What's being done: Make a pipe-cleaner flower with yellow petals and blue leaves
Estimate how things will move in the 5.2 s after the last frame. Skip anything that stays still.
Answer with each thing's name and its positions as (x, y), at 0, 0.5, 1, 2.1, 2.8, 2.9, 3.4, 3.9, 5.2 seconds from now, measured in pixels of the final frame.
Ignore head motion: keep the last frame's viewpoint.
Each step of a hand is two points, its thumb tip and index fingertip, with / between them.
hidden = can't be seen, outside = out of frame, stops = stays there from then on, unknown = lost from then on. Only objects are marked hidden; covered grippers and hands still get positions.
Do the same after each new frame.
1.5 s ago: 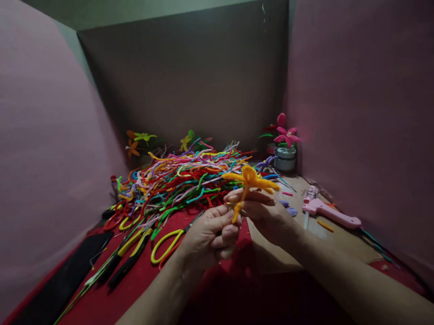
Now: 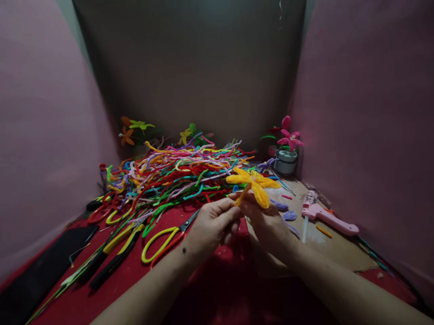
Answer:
yellow pipe-cleaner flower: (252, 181) (254, 184) (254, 184) (257, 189) (251, 185) (250, 185) (255, 184) (251, 196) (236, 243)
left hand: (241, 208)/(239, 223) (245, 215)/(241, 223) (242, 216)/(240, 233) (236, 212)/(237, 222) (235, 216)/(237, 222) (235, 212)/(237, 223) (242, 214)/(244, 230) (242, 212)/(245, 207) (229, 219)/(230, 227)
right hand: (240, 203)/(234, 197) (241, 203)/(240, 200) (242, 208)/(238, 206) (238, 204)/(234, 201) (236, 204)/(230, 202) (236, 205)/(228, 201) (240, 208)/(231, 207) unknown

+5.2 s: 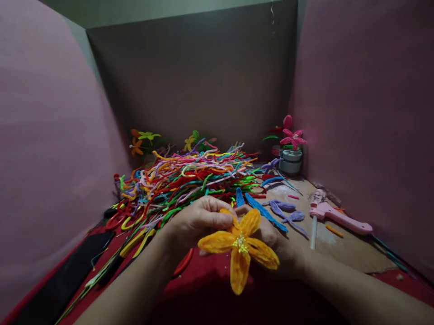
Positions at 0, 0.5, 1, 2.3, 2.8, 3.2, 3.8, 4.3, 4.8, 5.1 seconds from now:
yellow pipe-cleaner flower: (240, 244) (235, 240) (236, 235) (262, 180) (263, 183) (258, 179) (256, 185) stops
left hand: (232, 221)/(233, 228) (229, 208)/(234, 224) (233, 205)/(227, 220) (249, 218)/(246, 212) (248, 211)/(252, 213) (246, 208)/(248, 206) (247, 214)/(248, 218) (241, 214)/(246, 215) (237, 214)/(243, 217) (239, 212)/(241, 223)

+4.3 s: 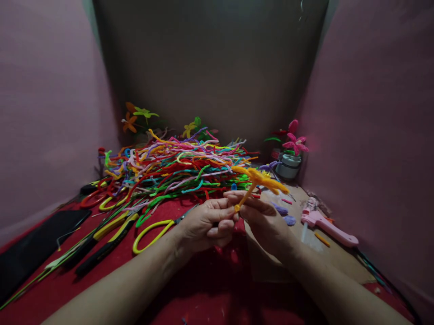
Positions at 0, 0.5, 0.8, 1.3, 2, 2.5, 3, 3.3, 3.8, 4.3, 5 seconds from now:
yellow pipe-cleaner flower: (256, 180) (255, 183) (256, 180) (255, 184) (253, 180) (256, 179) (254, 180) (260, 184) (256, 180) (263, 192) (259, 184)
left hand: (238, 210)/(243, 212) (232, 210)/(237, 214) (236, 208)/(237, 220) (236, 212)/(238, 221) (235, 211)/(240, 217) (237, 209)/(240, 223) (238, 207)/(240, 217) (239, 213)/(242, 222) (238, 210)/(238, 222) (230, 211)/(233, 207) (237, 206)/(238, 216)
right hand: (240, 209)/(234, 196) (237, 205)/(230, 197) (238, 207)/(229, 197) (237, 206)/(231, 200) (236, 206)/(227, 197) (239, 207)/(235, 201) (237, 207)/(228, 198) (237, 206)/(228, 198) (238, 206)/(228, 199) (236, 206)/(226, 204) (236, 206)/(226, 211)

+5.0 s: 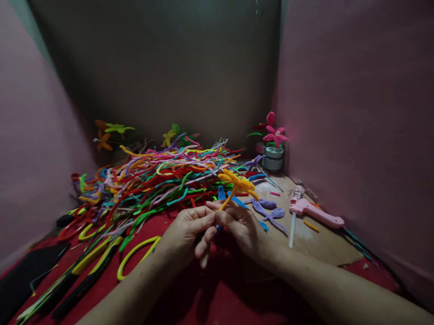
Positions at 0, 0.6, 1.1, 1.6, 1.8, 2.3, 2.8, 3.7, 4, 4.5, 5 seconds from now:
yellow pipe-cleaner flower: (238, 185) (231, 183) (236, 185) (239, 185) (236, 183) (238, 182) (243, 182) (240, 183) (248, 185) (243, 182) (237, 176)
left hand: (218, 212)/(221, 222) (216, 214)/(220, 218) (216, 218)/(220, 230) (218, 221)/(221, 220) (216, 215)/(222, 220) (216, 216)/(218, 224) (214, 217)/(218, 223) (216, 217)/(215, 225) (214, 221)/(216, 231) (217, 218)/(218, 224) (216, 217)/(218, 225)
right hand: (216, 213)/(207, 219) (215, 213)/(209, 220) (216, 216)/(207, 212) (220, 210)/(213, 212) (218, 213)/(209, 211) (217, 216)/(211, 206) (219, 211)/(214, 207) (217, 215)/(212, 205) (219, 219)/(213, 208) (220, 209)/(215, 205) (218, 211)/(209, 204)

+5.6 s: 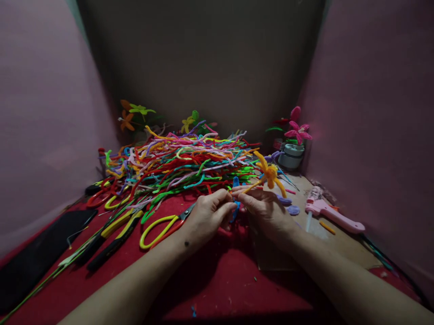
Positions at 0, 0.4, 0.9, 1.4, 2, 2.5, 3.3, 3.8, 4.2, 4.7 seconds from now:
yellow pipe-cleaner flower: (268, 174) (261, 169) (262, 169) (291, 147) (306, 153) (290, 164) (282, 175) (281, 174) (277, 171) (270, 171)
blue pipe-cleaner leaf: (237, 200) (237, 200) (237, 200) (237, 200) (236, 191) (237, 173) (263, 178) (257, 173) stops
left hand: (240, 204)/(236, 208) (235, 198)/(234, 207) (235, 198)/(233, 206) (234, 182)/(233, 193) (232, 208)/(231, 213) (229, 195)/(228, 199) (250, 196)/(248, 200) (246, 201)/(250, 201) (249, 206)/(254, 202) (254, 204)/(255, 204)
right hand: (238, 195)/(231, 194) (239, 197)/(232, 191) (241, 195)/(236, 191) (262, 175)/(256, 172) (279, 175)/(274, 173) (267, 190)/(259, 187) (256, 195)/(252, 198) (257, 195)/(259, 200) (257, 195)/(258, 204) (253, 196)/(251, 197)

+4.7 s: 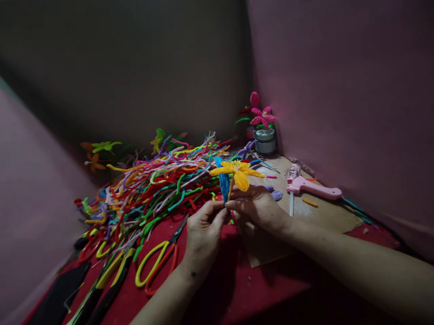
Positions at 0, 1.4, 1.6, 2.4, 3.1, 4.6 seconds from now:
blue pipe-cleaner leaf: (223, 181) (220, 181) (218, 181) (241, 185) (246, 181) (236, 182)
left hand: (229, 210)/(231, 208) (226, 211)/(227, 211) (223, 209)/(225, 210) (228, 214)/(227, 217) (222, 211)/(224, 202) (221, 206)/(219, 219)
right hand: (226, 203)/(226, 203) (226, 203)/(227, 206) (224, 208)/(220, 208) (224, 208)/(215, 197) (225, 199)/(220, 194) (221, 204)/(216, 204)

